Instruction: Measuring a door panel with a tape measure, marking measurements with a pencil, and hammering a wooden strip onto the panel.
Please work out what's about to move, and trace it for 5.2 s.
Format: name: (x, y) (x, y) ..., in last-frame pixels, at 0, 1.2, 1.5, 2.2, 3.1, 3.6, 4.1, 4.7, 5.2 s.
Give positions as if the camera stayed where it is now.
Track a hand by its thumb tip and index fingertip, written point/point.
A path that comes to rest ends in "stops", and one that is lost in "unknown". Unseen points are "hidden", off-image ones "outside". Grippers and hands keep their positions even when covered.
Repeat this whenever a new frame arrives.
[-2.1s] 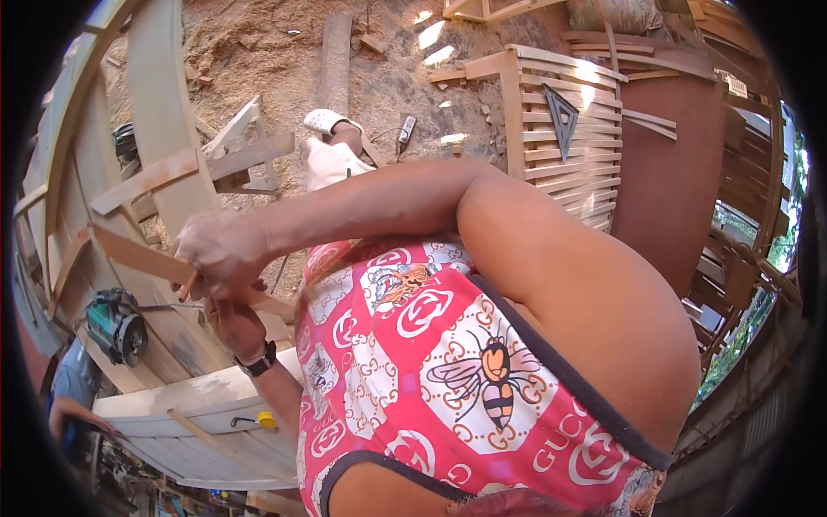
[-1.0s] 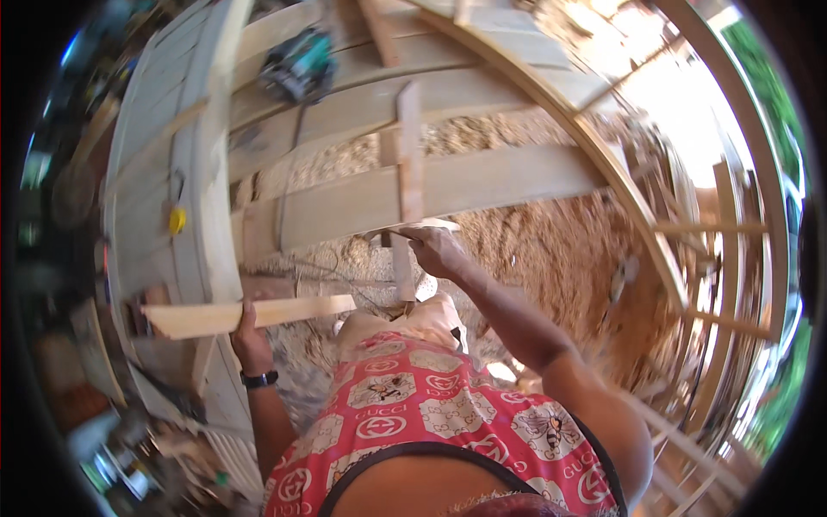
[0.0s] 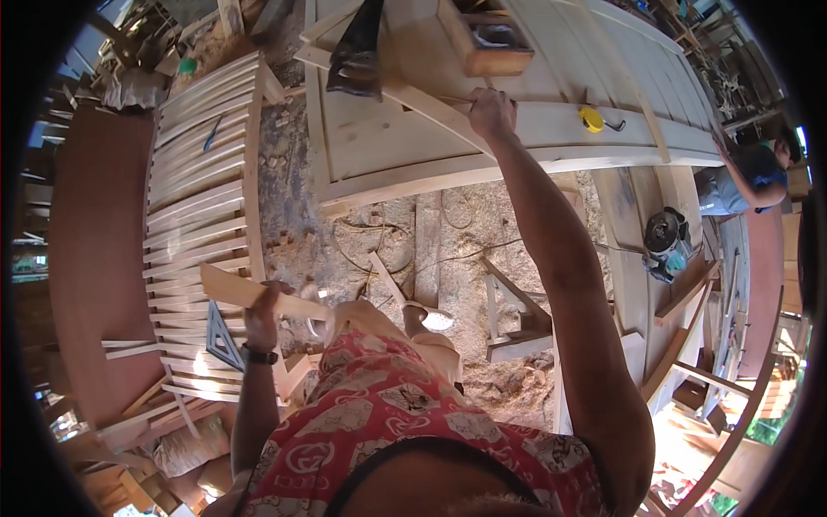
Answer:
long pale wooden strip: (265, 296) (177, 176) (167, 156) (209, 48) (273, 40) (292, 123) (300, 127) (308, 124) (285, 91)
small wooden block: hidden hidden hidden hidden (398, 203) (398, 203) (398, 203) (356, 160) (317, 118)
left hand: (276, 289)/(282, 289) (179, 183)/(179, 178) (166, 164)/(171, 155) (213, 58)/(211, 55) (279, 79)/(285, 76) (298, 127)/(299, 132) (304, 128)/(306, 132) (313, 128)/(316, 128) (286, 98)/(290, 101)
right hand: (481, 105)/(476, 101) (180, 188)/(182, 181) (168, 163)/(173, 153) (210, 60)/(219, 57) (253, 45)/(268, 34) (369, 201)/(371, 203) (375, 186)/(384, 189) (340, 142)/(342, 144) (293, 99)/(303, 96)

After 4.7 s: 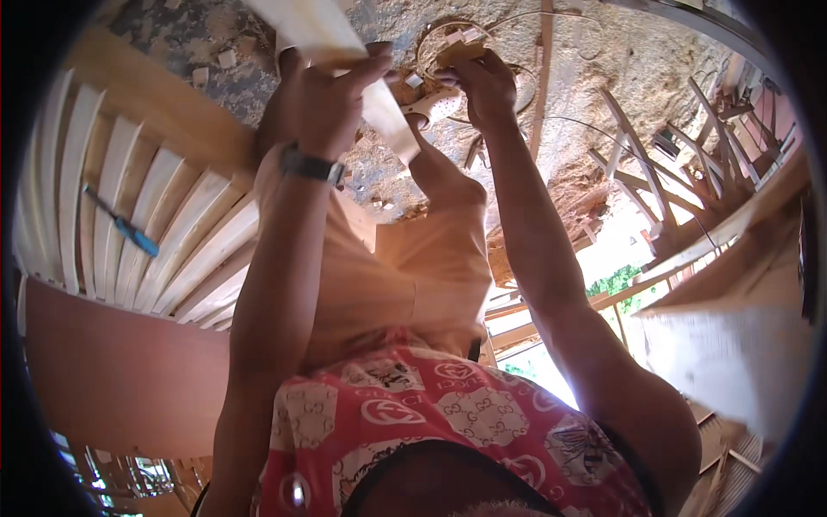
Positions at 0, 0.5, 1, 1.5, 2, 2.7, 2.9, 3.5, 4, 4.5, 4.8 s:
long pale wooden strip: (340, 52) (401, 251) (624, 360) (647, 403) (661, 464) (673, 432) (672, 437) (661, 412) (679, 431) stops
small wooden block: (459, 54) (512, 130) (615, 267) (623, 321) (615, 380) (627, 363) (627, 366) (621, 366) (641, 307) (642, 325) (633, 300)
left hand: (388, 68)/(383, 53) (522, 331)/(513, 284) (595, 382)/(588, 368) (599, 412)/(604, 405) (621, 442)/(628, 432) (634, 422)/(642, 408) (630, 431)/(642, 417) (630, 424)/(633, 414) (649, 435)/(650, 427) (644, 444)/(645, 435) (641, 440)/(641, 433)
right hand: (460, 57)/(454, 54) (552, 285)/(579, 193) (615, 367)/(627, 341) (606, 410)/(620, 410) (619, 435)/(630, 439) (624, 423)/(636, 423) (623, 424)/(637, 423) (627, 420)/(631, 419) (654, 355)/(645, 353) (659, 373)/(657, 368) (638, 343)/(643, 344)

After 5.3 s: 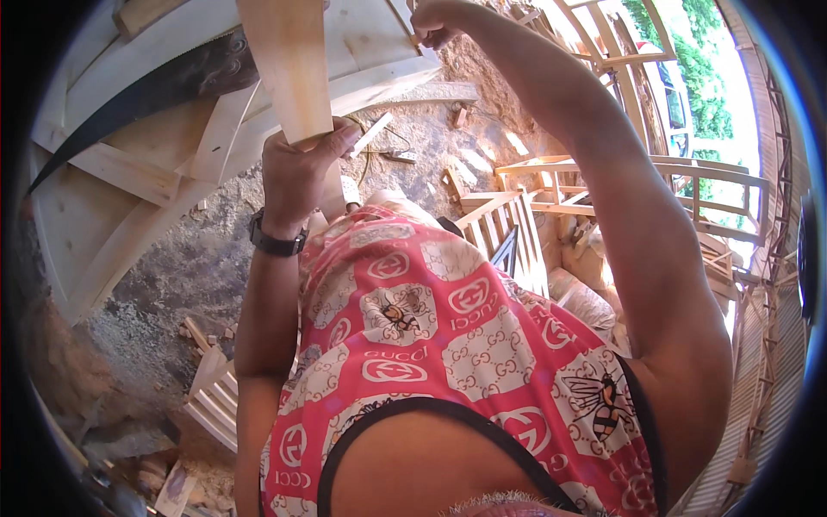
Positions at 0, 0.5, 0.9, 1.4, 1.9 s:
long pale wooden strip: (300, 101) (255, 132) (258, 129) (240, 115) (221, 103)
left hand: (350, 129)/(350, 127) (308, 159)/(308, 156) (302, 146)/(305, 145) (291, 133)/(294, 132) (253, 131)/(253, 125)
right hand: (411, 35)/(418, 41) (424, 36)/(428, 40) (430, 42)/(433, 42) (410, 32)/(411, 43) outside

